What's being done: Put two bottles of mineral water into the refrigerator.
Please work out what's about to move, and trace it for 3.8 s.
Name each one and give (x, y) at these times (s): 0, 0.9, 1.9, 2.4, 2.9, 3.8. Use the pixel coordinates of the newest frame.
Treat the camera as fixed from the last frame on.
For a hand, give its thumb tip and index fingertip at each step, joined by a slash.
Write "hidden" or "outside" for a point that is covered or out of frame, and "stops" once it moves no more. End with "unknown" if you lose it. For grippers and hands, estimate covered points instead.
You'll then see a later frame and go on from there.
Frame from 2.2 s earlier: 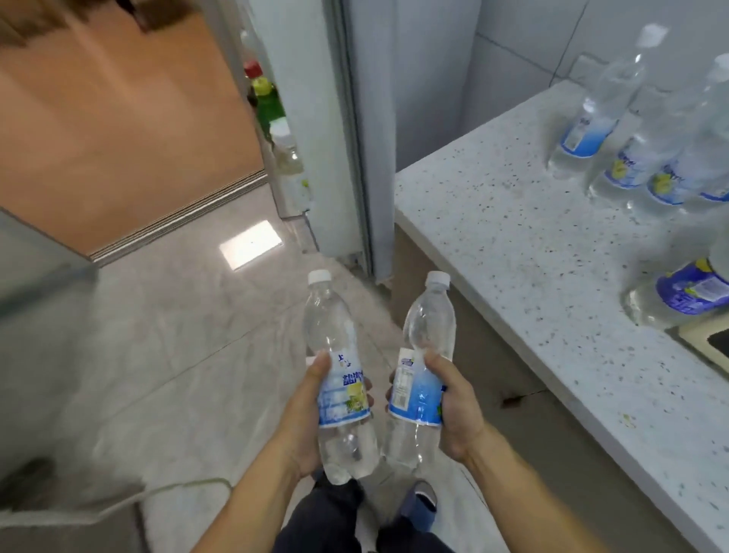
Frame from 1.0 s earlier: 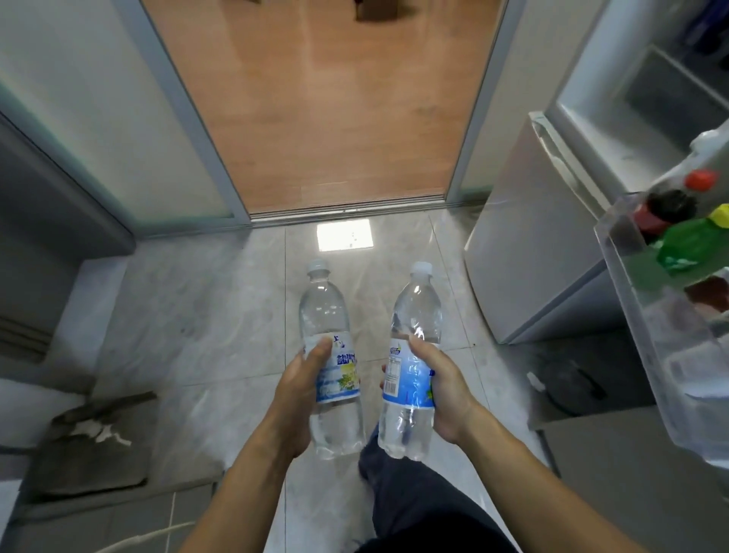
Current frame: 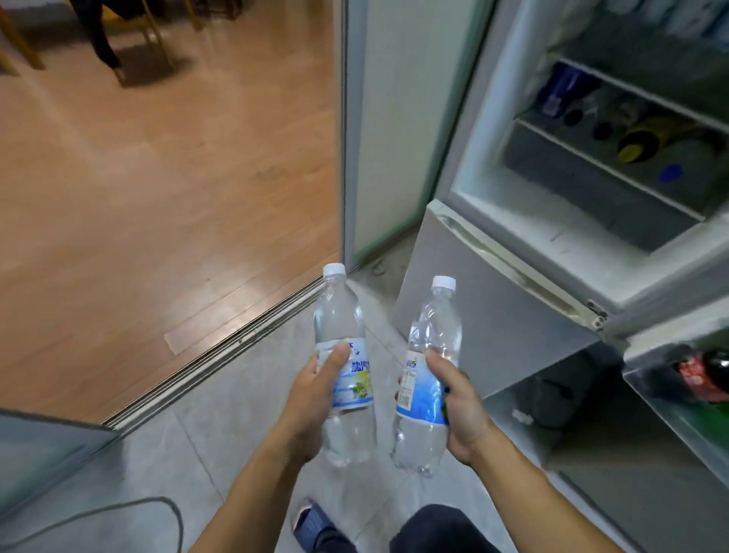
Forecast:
clear water bottle with blue label: (344, 367) (563, 123) outside outside outside outside
clear water bottle with blue label: (427, 376) (610, 179) outside outside outside outside
left hand: (353, 350)/(361, 358) (550, 138)/(544, 176) outside (628, 19)/outside (605, 29)/(610, 26) (549, 172)/(561, 158)
right hand: (422, 358)/(403, 360) (602, 178)/(583, 187) outside (648, 10)/(689, 1) (642, 16)/(667, 23) (621, 184)/(622, 180)

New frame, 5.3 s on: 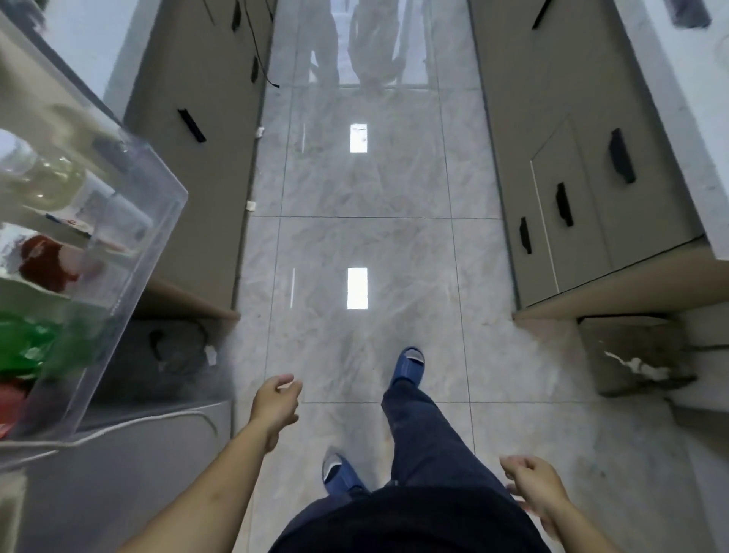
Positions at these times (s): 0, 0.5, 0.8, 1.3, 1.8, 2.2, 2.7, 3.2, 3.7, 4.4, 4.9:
left hand: (298, 382)/(294, 379) (317, 312)/(316, 316) (317, 277)/(318, 283) (286, 161)/(290, 163) (255, 138)/(256, 145) (230, 142)/(228, 147) outside outside outside outside outside
right hand: (502, 466)/(506, 475) (496, 256)/(499, 261) (456, 178)/(460, 182) (418, 104)/(424, 101) (344, 62)/(349, 58) (229, 42)/(232, 45) outside outside outside outside outside

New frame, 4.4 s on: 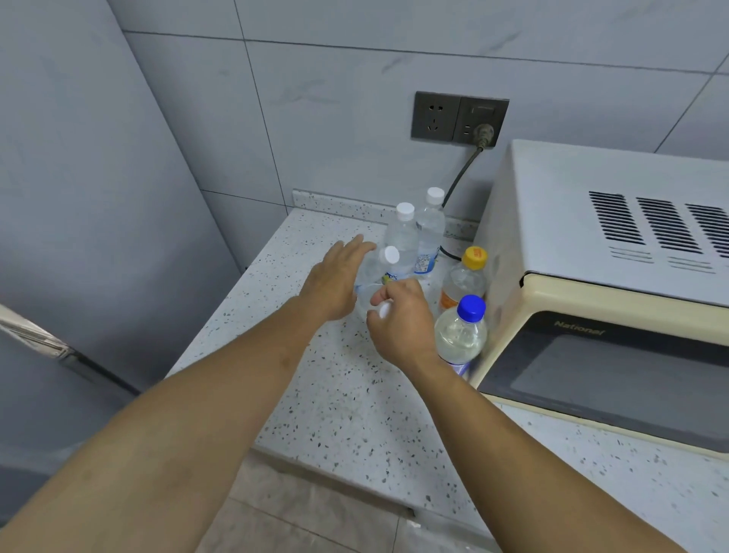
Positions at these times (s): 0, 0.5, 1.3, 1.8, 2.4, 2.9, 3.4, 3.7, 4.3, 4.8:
clear water bottle with blue label: (371, 283) (365, 295) (300, 340) (306, 346) (304, 384) (315, 400) (273, 535) outside outside outside
clear water bottle with blue label: (385, 325) (387, 324) (372, 333) (383, 339) (396, 389) (394, 385) (366, 472) outside outside outside
left hand: (351, 289)/(371, 243) (370, 269)/(373, 256) (292, 304)/(288, 282) (323, 370)/(292, 346) (296, 402)/(297, 385) (293, 409)/(332, 409) outside/(301, 547) outside unknown
right hand: (377, 312)/(375, 304) (380, 311)/(374, 303) (353, 304)/(360, 288) (344, 357)/(376, 330) (358, 402)/(375, 381) (392, 387)/(380, 378) (368, 480)/(350, 468) outside outside outside

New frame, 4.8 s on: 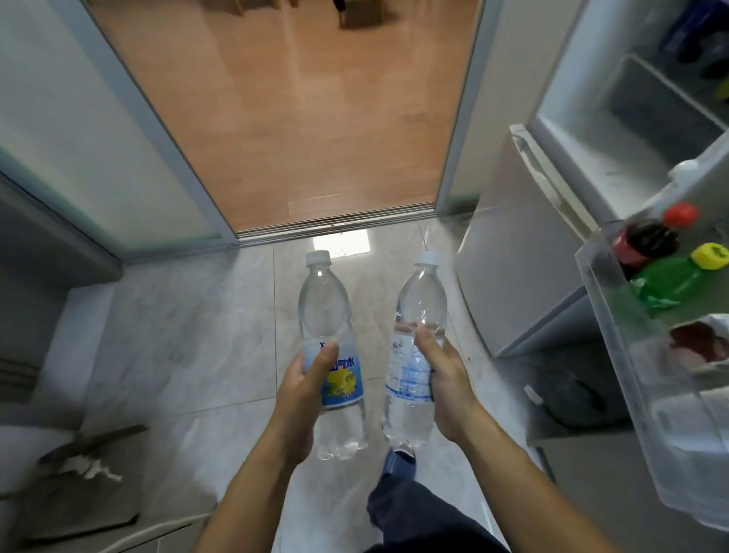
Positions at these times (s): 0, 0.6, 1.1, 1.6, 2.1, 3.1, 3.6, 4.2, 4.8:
clear water bottle with blue label: (331, 359) (337, 218) (392, 137) (497, 88) (656, 3) outside outside outside outside
clear water bottle with blue label: (415, 353) (401, 201) (432, 136) (530, 97) (691, 33) outside outside outside outside
left hand: (337, 345)/(343, 345) (341, 202)/(346, 218) (396, 121)/(401, 137) (510, 66)/(509, 88) outside outside outside outside (660, 57)/(677, 33)
right hand: (412, 329)/(398, 329) (405, 190)/(396, 206) (437, 127)/(439, 156) (542, 95)/(533, 118) (686, 40)/(701, 46) outside outside outside (687, 88)/(690, 82)

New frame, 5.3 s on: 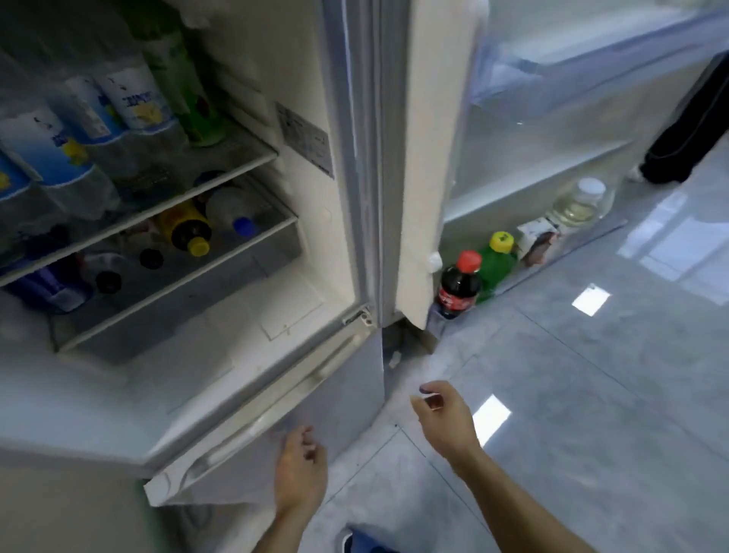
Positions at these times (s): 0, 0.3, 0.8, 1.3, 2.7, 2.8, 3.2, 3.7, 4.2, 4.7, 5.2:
clear water bottle with blue label: hidden hidden hidden hidden hidden (452, 95) (452, 95) (452, 95) (452, 95) (451, 95) (449, 110)
left hand: (318, 445)/(314, 430) outside outside (510, 471)/(500, 470) (653, 290)/(651, 292) (655, 277)/(654, 277) (651, 282)/(652, 288) (626, 234)/(626, 234) (559, 73)/(554, 67) (496, 34)/(478, 21) (490, 50)/(483, 48)
right hand: (414, 398)/(419, 393) (571, 552)/outside outside outside outside outside outside (644, 175)/(645, 177) (594, 39)/(587, 37) outside (474, 38)/(460, 36)

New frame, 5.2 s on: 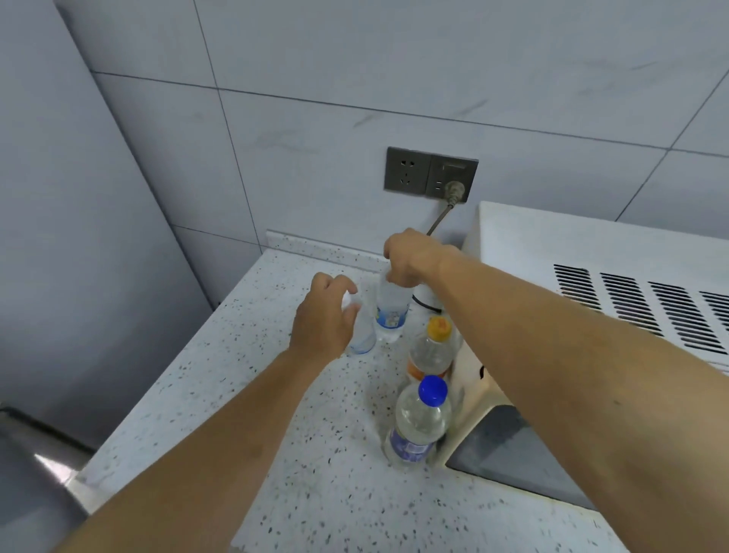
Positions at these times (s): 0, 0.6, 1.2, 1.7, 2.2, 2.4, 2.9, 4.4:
clear water bottle with blue label: (358, 323) (301, 373) (255, 406) (256, 411) (266, 494) outside outside outside
clear water bottle with blue label: (393, 301) (356, 347) (331, 386) (351, 403) (368, 522) outside outside outside
left hand: (356, 300)/(352, 290) (280, 359)/(278, 351) (260, 437)/(218, 389) (263, 456)/(230, 425) (220, 535)/(260, 524) outside outside unknown
right hand: (392, 269)/(390, 253) (348, 318)/(346, 312) (282, 407)/(321, 367) (295, 438)/(331, 405) (336, 535)/(319, 528) outside outside outside

